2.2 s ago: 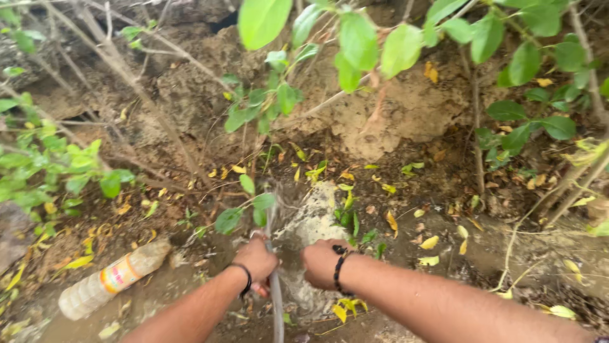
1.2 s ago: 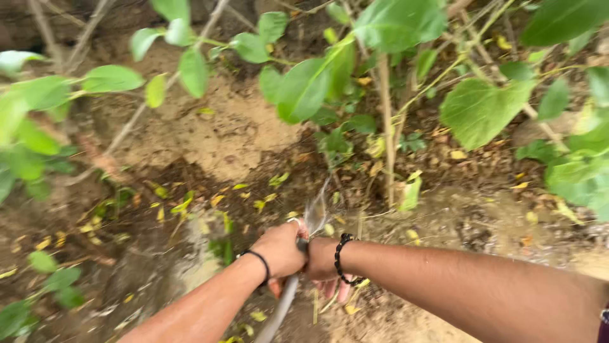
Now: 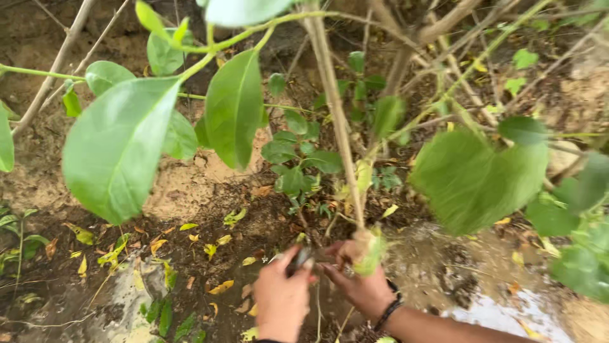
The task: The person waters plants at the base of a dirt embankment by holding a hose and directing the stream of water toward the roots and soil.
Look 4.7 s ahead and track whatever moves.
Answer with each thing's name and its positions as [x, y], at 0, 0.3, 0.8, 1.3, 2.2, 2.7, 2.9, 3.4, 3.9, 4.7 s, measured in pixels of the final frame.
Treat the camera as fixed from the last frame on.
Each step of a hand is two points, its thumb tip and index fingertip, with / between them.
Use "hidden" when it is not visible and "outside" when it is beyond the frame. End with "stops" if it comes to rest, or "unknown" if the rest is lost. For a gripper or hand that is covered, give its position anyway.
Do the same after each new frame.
grey garden hose: [298, 262] [290, 265] [279, 270] [284, 282] outside [270, 279] [281, 278] [299, 273] [304, 265] [315, 261]
left hand: [308, 262]/[302, 245] [310, 266]/[301, 255] [286, 280]/[279, 265] [291, 273]/[282, 267] [281, 268]/[272, 264] [276, 276]/[273, 274] [289, 275]/[284, 274] [308, 272]/[303, 266] [311, 267]/[306, 261] [321, 261]/[315, 253]
right hand: [327, 265]/[339, 262] [321, 256]/[315, 229] [311, 260]/[314, 240] [324, 300]/[321, 271] [326, 305]/[321, 283] [290, 266]/[274, 241] [301, 289]/[303, 281] [310, 240]/[315, 223] [327, 274]/[322, 255] [365, 199]/[357, 202]

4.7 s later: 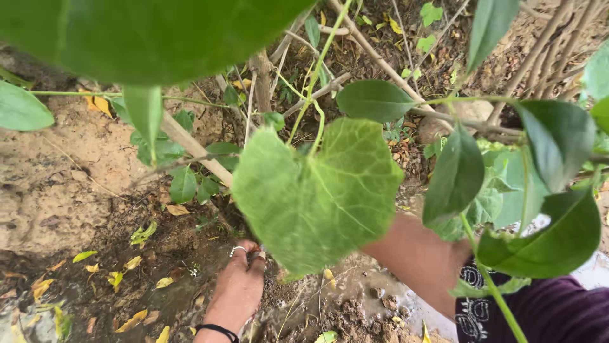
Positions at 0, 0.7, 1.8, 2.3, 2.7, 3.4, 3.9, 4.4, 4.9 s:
grey garden hose: [252, 257] [253, 262] outside outside outside outside outside [213, 315] [211, 294]
left hand: [258, 256]/[252, 249] [263, 261]/[259, 260] [233, 284]/[232, 284] [227, 277]/[226, 278] [229, 273]/[227, 271] [219, 287]/[218, 284] [197, 287]/[197, 281] [220, 314]/[217, 311] [222, 286]/[221, 281]
right hand: [298, 180]/[292, 184] [299, 255]/[286, 232] [259, 253]/[259, 245] [265, 271]/[262, 259] [250, 243]/[237, 233] [270, 274]/[251, 255] [278, 255]/[282, 245] [258, 250]/[260, 248] [205, 283]/[236, 267]

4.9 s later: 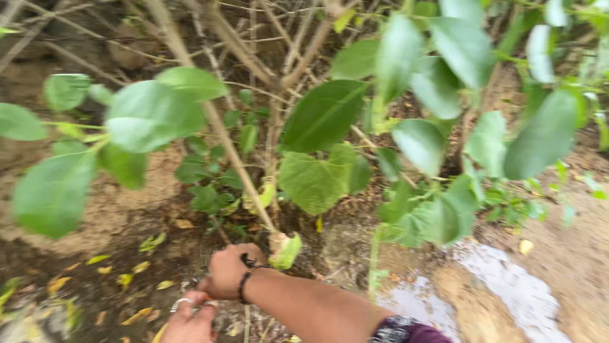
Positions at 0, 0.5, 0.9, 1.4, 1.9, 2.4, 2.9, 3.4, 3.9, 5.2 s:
grey garden hose: [197, 309] [190, 318] [184, 323] [189, 325] [190, 335] outside outside stops
left hand: [208, 302]/[207, 298] [205, 310]/[201, 310] [201, 315]/[198, 312] [202, 321]/[200, 319] [205, 325]/[202, 326] [196, 331]/[195, 326] [196, 331]/[196, 331] [198, 332]/[196, 333] [199, 334]/[196, 335] [206, 342]/[192, 338]
right hand: [204, 287]/[228, 277] [220, 284]/[223, 282] [218, 287]/[205, 273] [228, 287]/[229, 287] [230, 298]/[226, 289] [222, 297]/[213, 299] [224, 294]/[212, 298] [222, 293]/[211, 298] [219, 294]/[210, 298] [213, 290]/[196, 281]

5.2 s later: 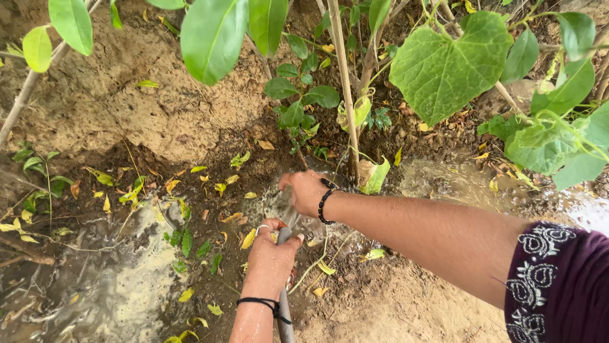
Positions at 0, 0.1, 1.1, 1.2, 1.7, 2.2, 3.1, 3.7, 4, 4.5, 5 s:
grey garden hose: [284, 301] [283, 302] [277, 305] [277, 305] [277, 304] [276, 304] [275, 307] stops
left hand: [299, 238]/[286, 233] [299, 240]/[286, 233] [290, 240]/[278, 236] stops
right hand: [300, 199]/[284, 189] [299, 196]/[283, 183] [294, 212]/[281, 195] [292, 216]/[280, 196] [285, 204]/[274, 194] [278, 165]/[282, 161] [263, 177]/[268, 192] [260, 173]/[273, 178] [266, 186]/[286, 210] [259, 192]/[278, 217] [257, 192]/[278, 214]

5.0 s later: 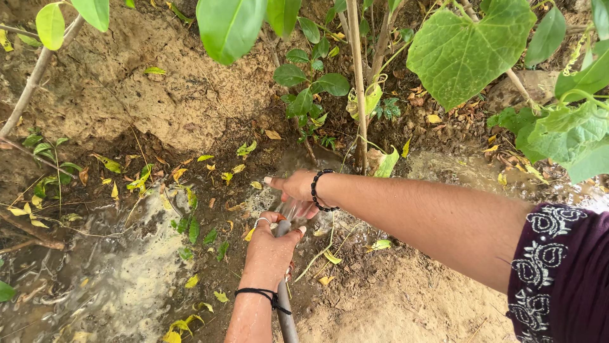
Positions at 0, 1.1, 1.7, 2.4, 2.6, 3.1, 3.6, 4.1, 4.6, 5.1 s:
left hand: [302, 230]/[284, 222] [301, 230]/[283, 223] [298, 227]/[282, 221] [294, 233]/[284, 216] [289, 232]/[278, 221] [287, 235]/[279, 223] stops
right hand: [266, 179]/[286, 202] [267, 180]/[286, 203] [321, 194]/[323, 186] [322, 242]/[326, 236] [312, 240]/[316, 233] [323, 228]/[315, 230] [295, 202]/[298, 188] [296, 185]/[278, 166] [297, 194]/[280, 179] [300, 190]/[286, 173]

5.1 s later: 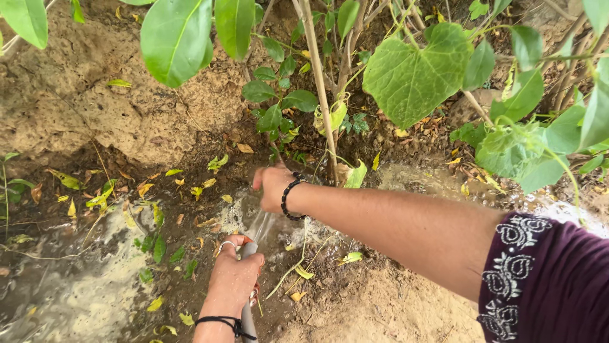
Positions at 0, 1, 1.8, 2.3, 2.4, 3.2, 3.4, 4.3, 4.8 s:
right hand: [272, 207]/[257, 190] [273, 204]/[255, 190] [287, 219]/[285, 205] [304, 237]/[296, 225] [298, 229]/[292, 225] [301, 234]/[293, 228] [300, 233]/[292, 226] stops

